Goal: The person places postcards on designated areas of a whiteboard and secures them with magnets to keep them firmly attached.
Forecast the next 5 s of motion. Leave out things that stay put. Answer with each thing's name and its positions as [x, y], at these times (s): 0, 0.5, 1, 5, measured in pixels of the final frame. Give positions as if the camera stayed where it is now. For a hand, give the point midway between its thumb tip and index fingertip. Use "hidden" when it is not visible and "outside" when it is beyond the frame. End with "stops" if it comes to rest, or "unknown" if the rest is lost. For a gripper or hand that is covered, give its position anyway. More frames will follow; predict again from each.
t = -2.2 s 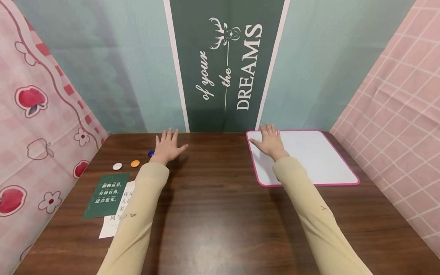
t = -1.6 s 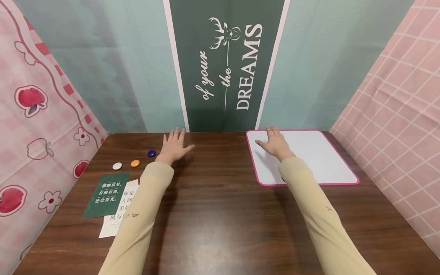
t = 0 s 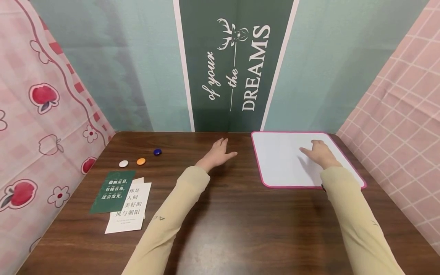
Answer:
left hand: [236, 146] [244, 149] [252, 154] [262, 187]
right hand: [314, 145] [329, 148] [344, 154] unknown

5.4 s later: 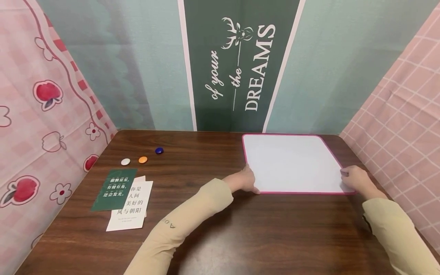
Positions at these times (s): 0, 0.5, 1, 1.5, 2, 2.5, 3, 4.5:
pink-framed whiteboard: [297, 162] [293, 163] [288, 164] [284, 166] [278, 169] [273, 170] [270, 171] [253, 177]
left hand: [261, 188] [256, 190] [250, 193] [247, 189] [239, 192] [234, 193] [230, 193] [210, 202]
right hand: [351, 174] [347, 174] [342, 175] [338, 177] [332, 181] [328, 184] [325, 184] [310, 190]

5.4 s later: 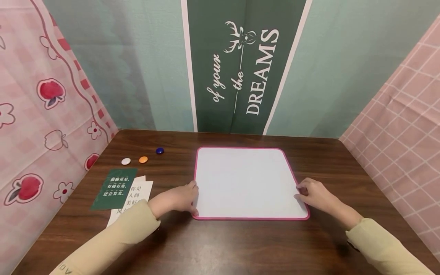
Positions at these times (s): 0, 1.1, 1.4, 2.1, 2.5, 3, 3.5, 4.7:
pink-framed whiteboard: [246, 181] [243, 185] [240, 186] [236, 187] stops
left hand: [200, 205] [198, 200] [194, 201] [190, 202] unknown
right hand: [303, 195] [296, 198] [294, 201] [291, 202] [290, 200] [288, 195] [290, 201] [292, 209]

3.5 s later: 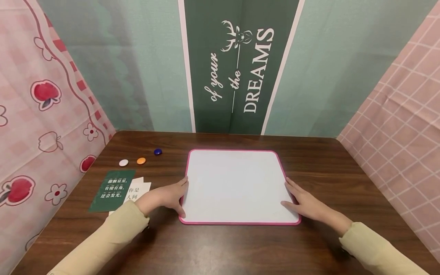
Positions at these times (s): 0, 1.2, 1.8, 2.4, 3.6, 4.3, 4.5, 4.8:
left hand: [191, 200] [178, 181] [160, 171] [139, 171] [112, 181] [107, 191] stops

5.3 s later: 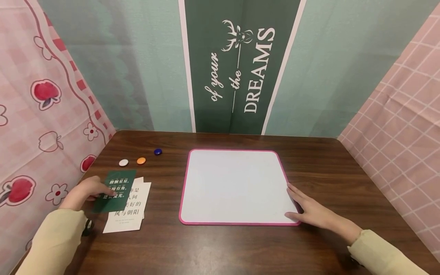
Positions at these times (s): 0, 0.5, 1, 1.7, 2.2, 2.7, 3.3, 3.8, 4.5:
dark green postcard: [115, 190] [115, 190] [114, 191] [118, 186] [123, 182] [130, 177] [143, 173] [158, 170] [178, 168]
left hand: [107, 193] [113, 190] [111, 190] [103, 184] [110, 182] [120, 175] [134, 169] [149, 165] [170, 164]

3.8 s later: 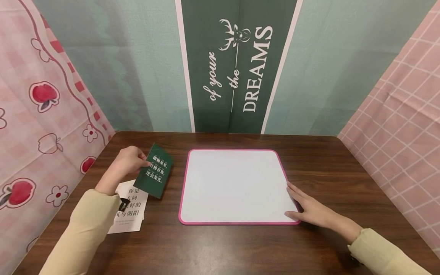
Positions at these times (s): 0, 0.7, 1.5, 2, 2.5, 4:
dark green postcard: [155, 170] [176, 168] [201, 166] [216, 169] [232, 171] [261, 180]
left hand: [148, 166] [169, 164] [194, 163] [211, 165] [226, 167] [258, 179]

